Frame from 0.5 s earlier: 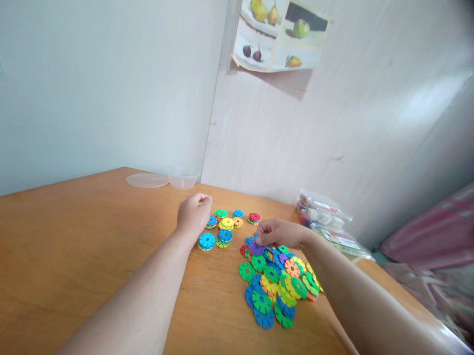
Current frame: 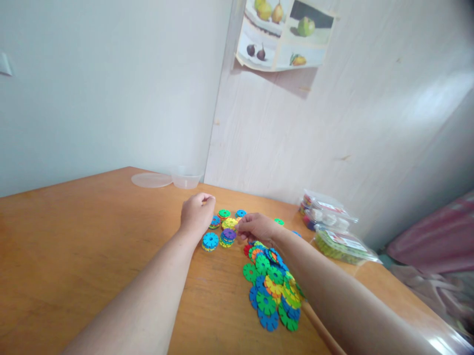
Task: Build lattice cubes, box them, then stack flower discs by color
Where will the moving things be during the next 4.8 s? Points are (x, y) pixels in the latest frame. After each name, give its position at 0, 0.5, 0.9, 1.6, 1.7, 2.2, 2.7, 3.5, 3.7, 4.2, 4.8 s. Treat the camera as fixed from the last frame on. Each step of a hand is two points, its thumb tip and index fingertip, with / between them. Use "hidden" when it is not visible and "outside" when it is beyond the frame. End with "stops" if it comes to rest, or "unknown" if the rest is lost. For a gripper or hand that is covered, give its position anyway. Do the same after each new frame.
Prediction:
green flower disc: (262, 263) (262, 263) (262, 252) (243, 220) stops
green flower disc: hidden hidden hidden (247, 245) (247, 245) (247, 245) (246, 245) (215, 235) (211, 239) stops
blue flower disc: hidden hidden hidden (264, 259) (264, 259) (264, 259) (264, 259) (264, 259) (264, 259) (264, 258) (244, 239)
right hand: (234, 230)/(241, 231) (266, 272)/(266, 255) (262, 250)/(267, 245) (244, 217)/(251, 220) (243, 218)/(249, 219) (246, 223)/(248, 221) (246, 249)/(250, 241) (221, 231)/(225, 234) (220, 232)/(225, 235) (264, 262)/(262, 250) (245, 234)/(253, 235)

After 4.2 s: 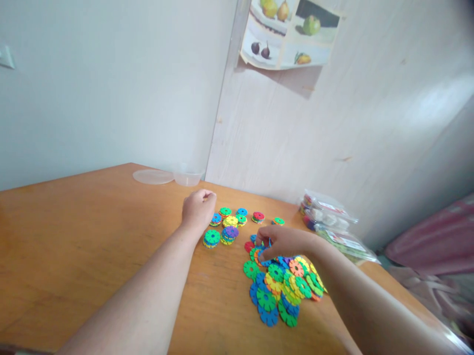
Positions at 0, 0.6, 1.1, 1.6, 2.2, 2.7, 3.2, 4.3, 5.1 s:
blue flower disc: (264, 255) (245, 236) (230, 231) stops
orange flower disc: hidden (256, 252) (256, 252) (256, 252) (255, 253) (250, 235) (243, 219) hidden hidden
green flower disc: hidden hidden hidden hidden hidden (255, 252) (255, 252) (245, 218) (216, 217)
right hand: (264, 259)/(262, 248) (246, 232)/(253, 233) (238, 229)/(240, 230) (253, 245)/(252, 240) (258, 263)/(258, 247) (251, 231)/(257, 233) (249, 220)/(253, 221) (249, 218)/(250, 219) (233, 219)/(235, 217)

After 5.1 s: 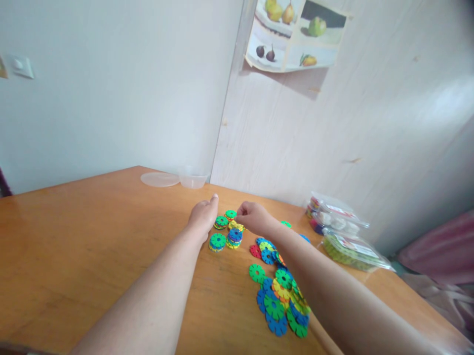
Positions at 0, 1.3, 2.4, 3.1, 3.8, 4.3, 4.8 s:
green flower disc: (257, 272) (251, 269) (218, 240) stops
blue flower disc: (267, 256) (267, 256) (267, 256) (266, 258) (260, 264) stops
right hand: (238, 222)/(240, 221) (256, 285)/(257, 268) (235, 237)/(235, 229) (271, 269)/(269, 252) (261, 273)/(261, 260) (263, 276)/(261, 264) (209, 253)/(228, 242)

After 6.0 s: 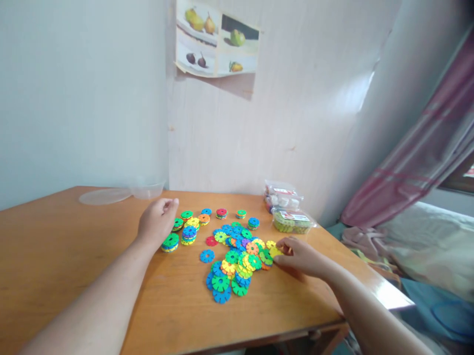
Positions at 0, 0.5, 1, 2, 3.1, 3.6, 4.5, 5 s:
yellow flower disc: (276, 253) (277, 253) (273, 255) (267, 234) hidden hidden hidden hidden
yellow flower disc: (271, 245) (271, 245) (271, 245) (271, 245) (271, 239) (266, 234) hidden hidden
yellow flower disc: hidden hidden hidden (257, 244) (257, 244) (257, 244) (263, 234) (264, 236)
left hand: (177, 201)/(176, 207) (178, 206)/(176, 209) (180, 196)/(180, 197) (210, 214)/(210, 214) (219, 219)/(217, 222) (219, 221)/(218, 222) stops
right hand: (277, 257)/(279, 252) (277, 258)/(280, 254) (277, 261)/(278, 256) (266, 238)/(271, 234) (272, 249)/(273, 240) (268, 244)/(263, 234) (271, 234)/(270, 233) (270, 241)/(271, 235)

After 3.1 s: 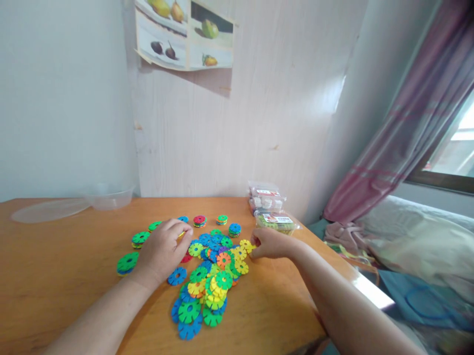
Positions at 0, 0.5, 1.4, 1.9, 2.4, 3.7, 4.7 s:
yellow flower disc: (240, 253) (240, 253) (245, 242) (247, 243) (246, 243) hidden hidden
yellow flower disc: (242, 266) (242, 266) (242, 266) (242, 266) (242, 266) (245, 238) hidden
right hand: (254, 258)/(256, 248) (251, 253)/(245, 242) (253, 242)/(252, 241) (253, 249)/(254, 242) (249, 249)/(251, 241) (248, 232)/(253, 239) (233, 259)/(238, 253)

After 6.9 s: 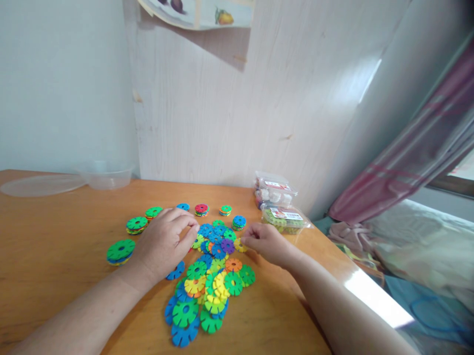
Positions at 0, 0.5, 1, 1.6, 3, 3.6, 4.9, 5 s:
yellow flower disc: (241, 245) (251, 235) (251, 235) (251, 235) hidden hidden hidden hidden
blue flower disc: (241, 245) (241, 245) (241, 245) (247, 255) (251, 236) (251, 236) hidden hidden
green flower disc: (247, 275) (247, 275) (247, 275) (247, 275) (247, 275) (252, 264) (249, 230) (249, 230)
right hand: (244, 241)/(251, 244) (259, 230)/(263, 236) (247, 251)/(240, 245) (251, 262)/(249, 254) (248, 254)/(246, 243) (257, 278)/(252, 259) (228, 254)/(234, 247) (228, 255)/(234, 249)

